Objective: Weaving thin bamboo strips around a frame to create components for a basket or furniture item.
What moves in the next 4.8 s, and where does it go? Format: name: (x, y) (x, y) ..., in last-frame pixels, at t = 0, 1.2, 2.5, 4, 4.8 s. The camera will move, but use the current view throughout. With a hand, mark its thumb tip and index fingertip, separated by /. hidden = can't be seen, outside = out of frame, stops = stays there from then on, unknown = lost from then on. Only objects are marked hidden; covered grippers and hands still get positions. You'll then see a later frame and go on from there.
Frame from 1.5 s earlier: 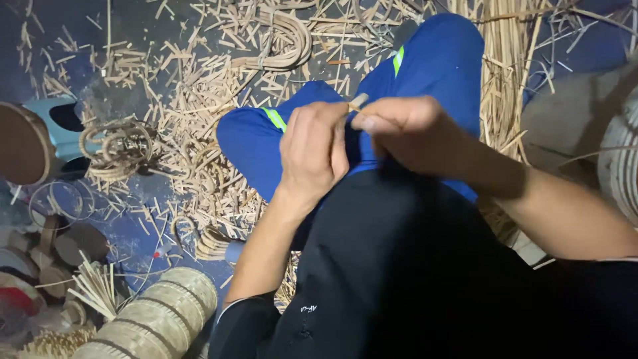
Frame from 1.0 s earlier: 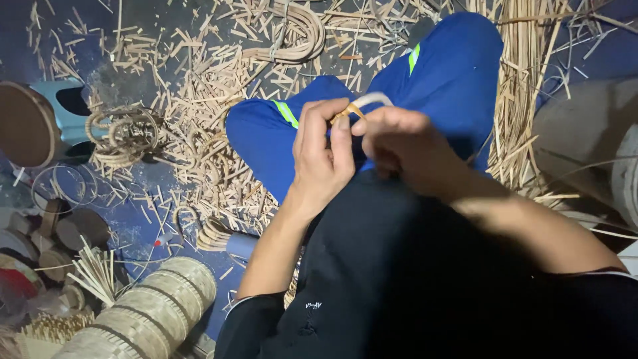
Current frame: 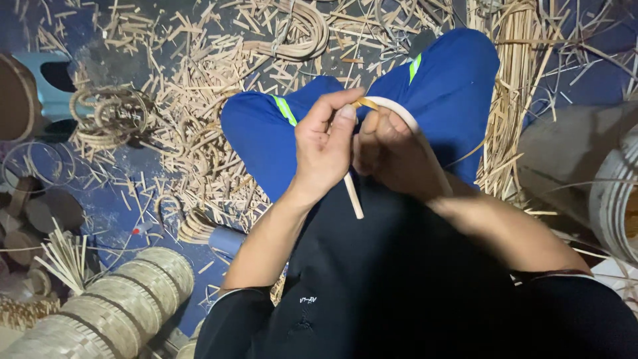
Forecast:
pale U-shaped rattan frame: (369, 101) (362, 97) (367, 119) (363, 113) (343, 89)
thin orange bamboo strip: (371, 105) (374, 130) (382, 80) (374, 87) (396, 114)
left hand: (348, 109)/(357, 93) (345, 104)/(353, 92) (356, 119)/(354, 114) (355, 115)/(359, 107) (328, 104)/(334, 88)
right hand: (373, 123)/(368, 144) (385, 149)/(388, 139) (413, 59)/(394, 54) (394, 71)/(389, 62) (444, 123)/(446, 120)

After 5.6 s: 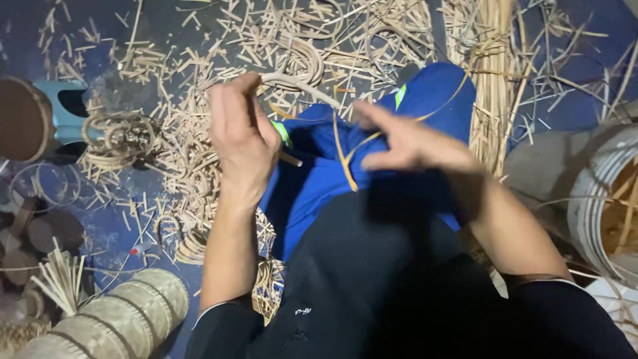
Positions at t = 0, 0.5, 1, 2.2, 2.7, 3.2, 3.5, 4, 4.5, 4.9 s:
pale U-shaped rattan frame: (267, 77) (252, 86) (265, 91) (349, 98) (364, 117) (358, 114) (358, 114) (364, 110) (368, 136) (325, 78)
thin orange bamboo strip: (349, 165) (394, 39) (393, 115) (392, 145) (405, 146) (364, 129) (366, 128) (373, 122) (372, 131) (378, 132)
left hand: (249, 100)/(253, 78) (234, 101)/(239, 84) (253, 95)/(261, 86) (331, 106)/(340, 91) (349, 121)/(357, 108) (344, 119)/(354, 107) (344, 119)/(356, 109) (348, 114)/(362, 104) (363, 135)/(364, 121) (315, 108)/(320, 83)
right hand: (367, 163)/(360, 103) (416, 63)/(412, 57) (454, 146)/(444, 148) (470, 187)/(488, 120) (357, 181)/(355, 174) (363, 155)/(358, 146) (375, 144)/(362, 141) (380, 132)/(375, 125) (382, 125)/(378, 104) (388, 149)/(369, 150)

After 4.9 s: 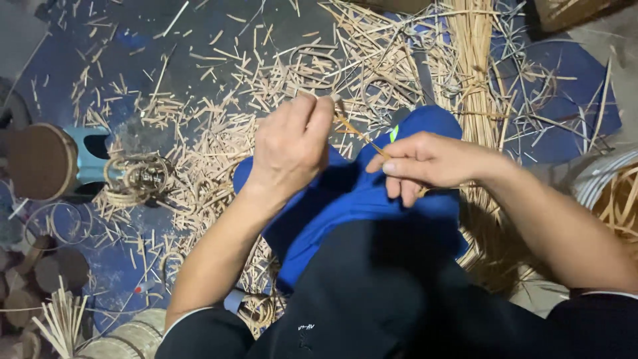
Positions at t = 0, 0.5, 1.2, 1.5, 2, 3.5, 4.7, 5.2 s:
pale U-shaped rattan frame: (335, 100) (333, 98) (323, 106) (323, 107) (326, 111) (357, 132) (355, 160) (352, 173)
thin orange bamboo strip: (377, 148) (363, 166) (331, 121) (365, 150) (370, 140) (362, 151) (367, 118) (356, 168)
left hand: (326, 124)/(331, 102) (323, 108)/(325, 96) (316, 114)/(318, 105) (314, 114)/(316, 106) (321, 118)/(324, 110) (344, 135)/(353, 127) (349, 157)/(350, 157) (347, 175)/(350, 172)
right hand: (386, 165)/(370, 169) (380, 179)/(376, 189) (375, 160)/(365, 150) (382, 154)/(375, 150) (395, 154)/(388, 147) (368, 170)/(363, 162) (519, 107)/(522, 75) (360, 175)/(352, 178)

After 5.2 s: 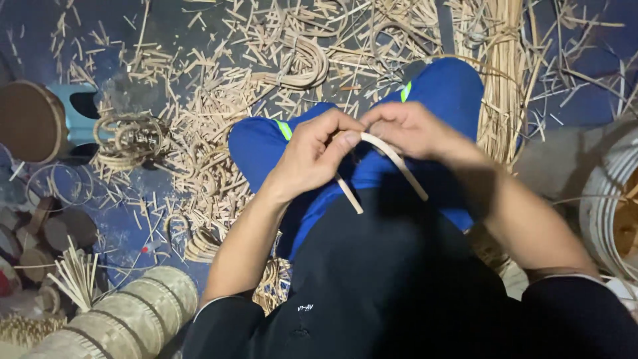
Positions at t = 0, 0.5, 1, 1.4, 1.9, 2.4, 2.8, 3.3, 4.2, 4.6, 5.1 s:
pale U-shaped rattan frame: (363, 136) (332, 108) (350, 118) (356, 94) (366, 118) (374, 100) (363, 135) (345, 118) (348, 108) (354, 115) (359, 119)
thin orange bamboo strip: (367, 127) (344, 133) (359, 107) (360, 118) (371, 96) (371, 134) (382, 111) (355, 136) (352, 131) (358, 149) (360, 131)
left hand: (357, 139)/(361, 134) (325, 115)/(330, 106) (343, 121)/(347, 113) (345, 104)/(350, 91) (361, 119)/(360, 115) (362, 110)/(364, 100) (352, 136)/(357, 126) (336, 119)/(343, 114) (336, 111)/(343, 104) (343, 123)/(346, 111) (350, 127)/(352, 116)
right hand: (372, 133)/(362, 136) (352, 145)/(347, 148) (362, 108)/(362, 99) (364, 147)/(363, 139) (381, 86)/(387, 77) (378, 148)/(366, 149) (398, 104)/(401, 104) (364, 145)/(363, 155) (359, 153)/(350, 148) (361, 154)/(353, 155) (364, 139)/(363, 147)

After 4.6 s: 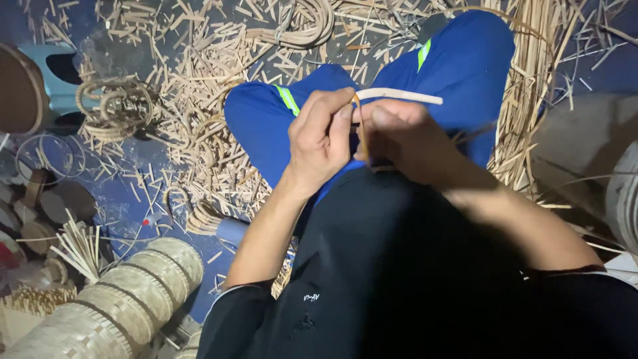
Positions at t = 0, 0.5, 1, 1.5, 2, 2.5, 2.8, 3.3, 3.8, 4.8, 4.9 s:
pale U-shaped rattan frame: (358, 96) (364, 100) (351, 94) (369, 115) (344, 70) (329, 67) (346, 83) (348, 84) (348, 82) (342, 73) (322, 65)
thin orange bamboo strip: (363, 135) (365, 113) (363, 113) (372, 101) (406, 68) (385, 68) (398, 52) (389, 87) (376, 114) (407, 106) (406, 82)
left hand: (345, 105)/(349, 92) (353, 109)/(355, 97) (341, 99)/(348, 91) (360, 114)/(360, 111) (333, 93)/(338, 73) (323, 87)/(324, 69) (332, 110)/(342, 85) (337, 111)/(345, 91) (337, 111)/(347, 92) (328, 97)/(339, 76) (309, 91)/(319, 60)
right hand: (365, 139)/(356, 140) (369, 122)/(368, 130) (372, 124)/(371, 122) (397, 97)/(382, 79) (418, 83)/(410, 71) (401, 85)/(408, 66) (408, 60)/(414, 43) (397, 99)/(388, 94) (405, 123)/(408, 117) (427, 103)/(419, 91) (456, 94)/(449, 79)

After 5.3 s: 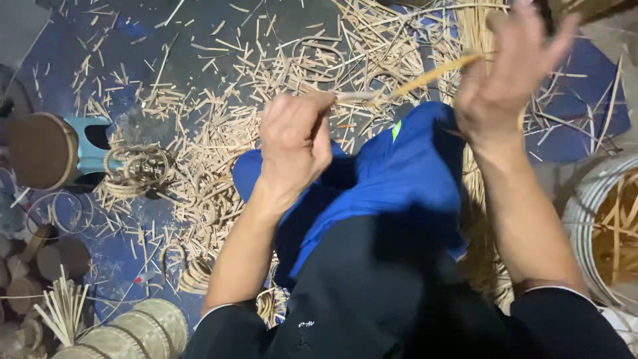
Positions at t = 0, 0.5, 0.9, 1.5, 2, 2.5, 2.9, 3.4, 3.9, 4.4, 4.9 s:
pale U-shaped rattan frame: (334, 97) (357, 137) (346, 135) (341, 122) outside outside outside (382, 119) (352, 175) (360, 167) (366, 156)
thin orange bamboo strip: (429, 76) (386, 127) (383, 125) (387, 65) outside hidden outside (388, 117) (363, 166) (375, 187) (388, 171)
left hand: (319, 115)/(329, 96) (346, 135)/(354, 131) (334, 136)/(342, 129) (326, 126)/(329, 121) outside unknown
right hand: (479, 47)/(488, 21) (378, 146)/(367, 120) (397, 128)/(390, 128) (397, 73)/(402, 65) outside unknown

